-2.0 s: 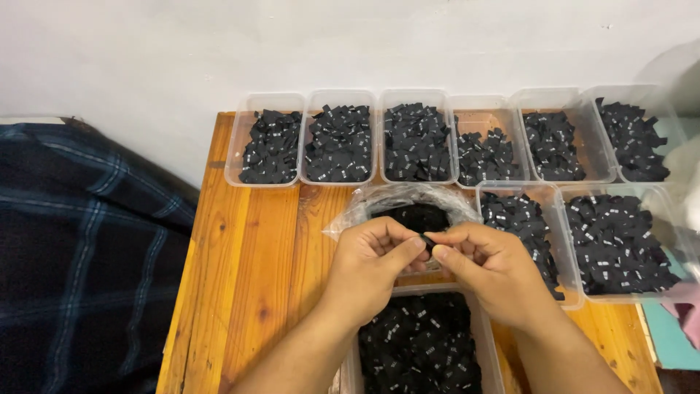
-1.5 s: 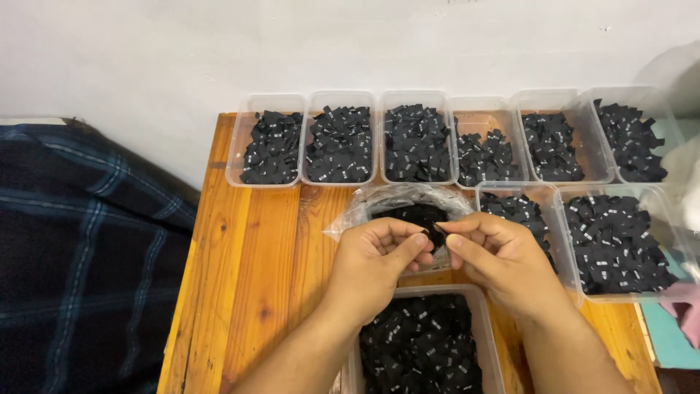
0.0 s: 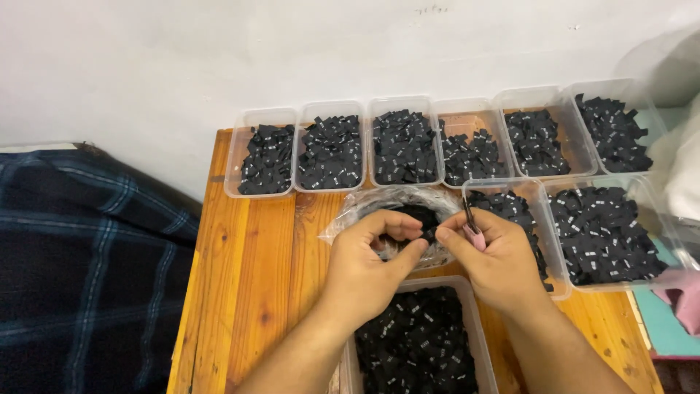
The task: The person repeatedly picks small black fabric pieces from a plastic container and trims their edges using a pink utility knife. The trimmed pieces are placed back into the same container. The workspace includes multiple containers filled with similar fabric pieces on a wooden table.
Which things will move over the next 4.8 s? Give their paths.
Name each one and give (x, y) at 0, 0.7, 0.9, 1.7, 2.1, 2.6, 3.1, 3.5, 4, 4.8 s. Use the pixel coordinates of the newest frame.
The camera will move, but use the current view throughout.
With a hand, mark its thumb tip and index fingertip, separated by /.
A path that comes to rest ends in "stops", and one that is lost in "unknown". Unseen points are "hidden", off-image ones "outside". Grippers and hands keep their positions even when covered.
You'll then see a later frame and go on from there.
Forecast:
pink thread snips: (472, 231) (572, 327) (560, 306) (530, 256) (519, 237) (511, 245) (506, 252) (492, 253) (455, 266) (474, 269)
small black fabric piece: hidden hidden hidden hidden hidden hidden hidden (422, 318) (410, 258) (422, 271)
left hand: (422, 245)/(420, 228) (367, 168)/(371, 157) (374, 161)/(377, 145) (385, 245)/(397, 232) (388, 305)/(396, 301) (382, 341)/(391, 347) (418, 348)/(419, 359) (415, 323)/(417, 324) (406, 272)/(409, 254) (414, 279)/(414, 254)
right hand: (442, 229)/(443, 226) (522, 370)/(561, 355) unknown

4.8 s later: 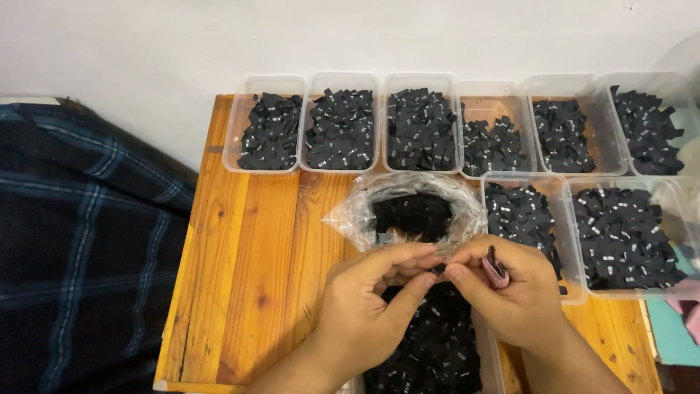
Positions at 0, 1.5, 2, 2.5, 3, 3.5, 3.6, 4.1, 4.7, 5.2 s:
pink thread snips: (494, 269) (491, 270) (506, 266) (526, 245) (527, 242) (536, 234) (529, 236) (531, 238) (518, 243) (511, 248)
small black fabric piece: (439, 268) (439, 272) (437, 262) (385, 149) hidden hidden hidden hidden hidden hidden
left hand: (431, 278)/(434, 250) (429, 273)/(432, 242) (434, 267)/(434, 263) (400, 149)/(403, 154) (392, 144)/(401, 132) (440, 335)/(457, 334) (431, 350)/(447, 354) (440, 362)/(444, 376) (442, 363)/(438, 370) (452, 341)/(447, 335)
right hand: (453, 263)/(450, 269) (447, 276)/(454, 281) (457, 268)/(455, 265) (485, 241)/(473, 232) (491, 237)/(475, 224) (505, 225)/(480, 221) (499, 224)/(476, 221) (494, 225)/(481, 221) (485, 236)/(469, 225) (475, 239)/(461, 234)

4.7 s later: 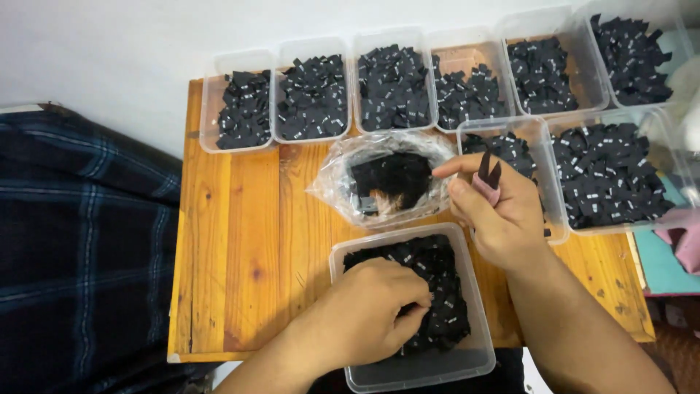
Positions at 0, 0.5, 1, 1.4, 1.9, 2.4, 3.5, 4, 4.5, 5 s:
pink thread snips: (487, 185) (481, 191) (475, 205) (479, 207) (474, 209) (475, 204) (436, 214) stops
small black fabric piece: hidden (419, 280) (422, 207) (420, 210) (415, 214) (414, 208) (389, 198) (390, 202) (391, 204) (391, 199)
left hand: (422, 308)/(418, 315) (426, 285)/(420, 279) (416, 220)/(407, 195) (415, 221)/(403, 198) (412, 221)/(401, 202) (406, 215)/(402, 200) (383, 203)/(385, 195) (387, 212)/(384, 205) (388, 211)/(387, 207) (386, 206)/(384, 193)
right hand: (454, 182)/(438, 174) (446, 187)/(433, 184) (436, 211)/(425, 198) (434, 210)/(428, 208) (427, 214)/(424, 212) (431, 205)/(428, 204) (420, 221)/(417, 198) (423, 218)/(421, 199) (425, 217)/(420, 203) (425, 214)/(414, 203)

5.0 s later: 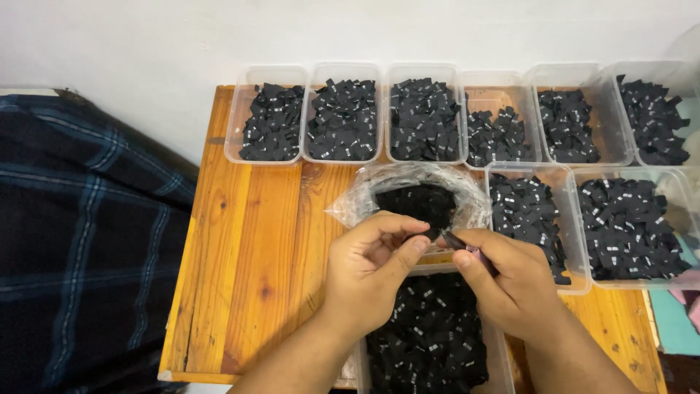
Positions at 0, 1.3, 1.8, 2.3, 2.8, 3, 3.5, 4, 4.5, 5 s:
pink thread snips: (468, 251) (463, 256) (464, 254) (491, 258) (481, 261) (489, 257) (488, 257) (490, 256) (494, 253) (489, 257)
small black fabric piece: (431, 234) (432, 244) (432, 242) (446, 248) (436, 248) (443, 251) stops
left hand: (424, 241)/(424, 228) (427, 245)/(430, 240) (428, 244)/(430, 238) (444, 262)/(445, 235) (439, 256)/(430, 223) (441, 258)/(430, 220) (443, 262)/(443, 225) (443, 262)/(447, 227) (440, 254)/(443, 255) (441, 255)/(443, 260)
right hand: (460, 253)/(445, 239) (454, 258)/(442, 248) (456, 256)/(443, 244) (459, 255)/(457, 247) (449, 261)/(450, 258) (456, 258)/(454, 246) (459, 256)/(458, 258) (460, 254)/(458, 257) (464, 253)/(456, 248) (458, 258)/(455, 254)

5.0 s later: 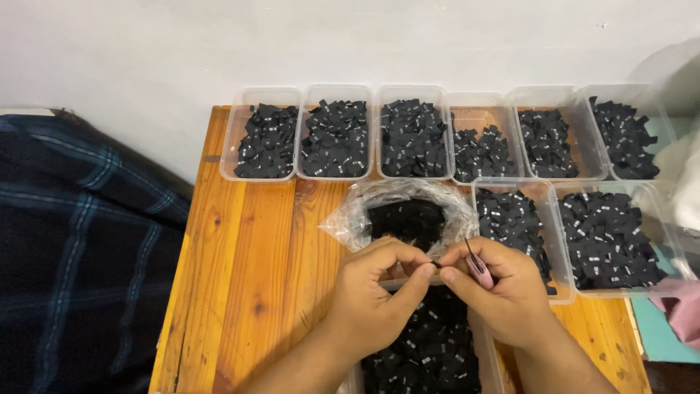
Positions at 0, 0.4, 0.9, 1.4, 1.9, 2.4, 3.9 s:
pink thread snips: (477, 268) (478, 267) (454, 267) (447, 270) stops
small black fabric piece: (436, 264) (439, 269) (414, 251) (409, 255) (411, 258) stops
left hand: (431, 266)/(432, 271) (432, 271)/(433, 275) (411, 255)/(416, 259) (406, 256)/(409, 262) (409, 259)/(411, 268) stops
right hand: (447, 270)/(445, 266) (452, 269)/(448, 271) (447, 271)/(429, 248) (441, 276)/(421, 257) (439, 277)/(417, 261) (438, 278)/(416, 260) (440, 276)/(421, 264)

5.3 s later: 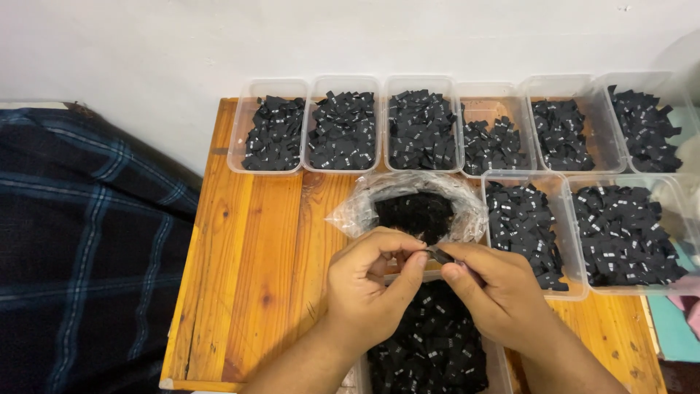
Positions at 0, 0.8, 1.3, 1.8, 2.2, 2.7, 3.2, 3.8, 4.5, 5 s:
left hand: (422, 254)/(422, 249) (425, 259)/(426, 253) (426, 259)/(427, 256) (425, 259)/(426, 258) (418, 251)/(419, 249) (421, 254)/(424, 253) (427, 257)/(427, 258) (427, 257)/(427, 259) (425, 253)/(426, 247) (423, 253)/(423, 227)

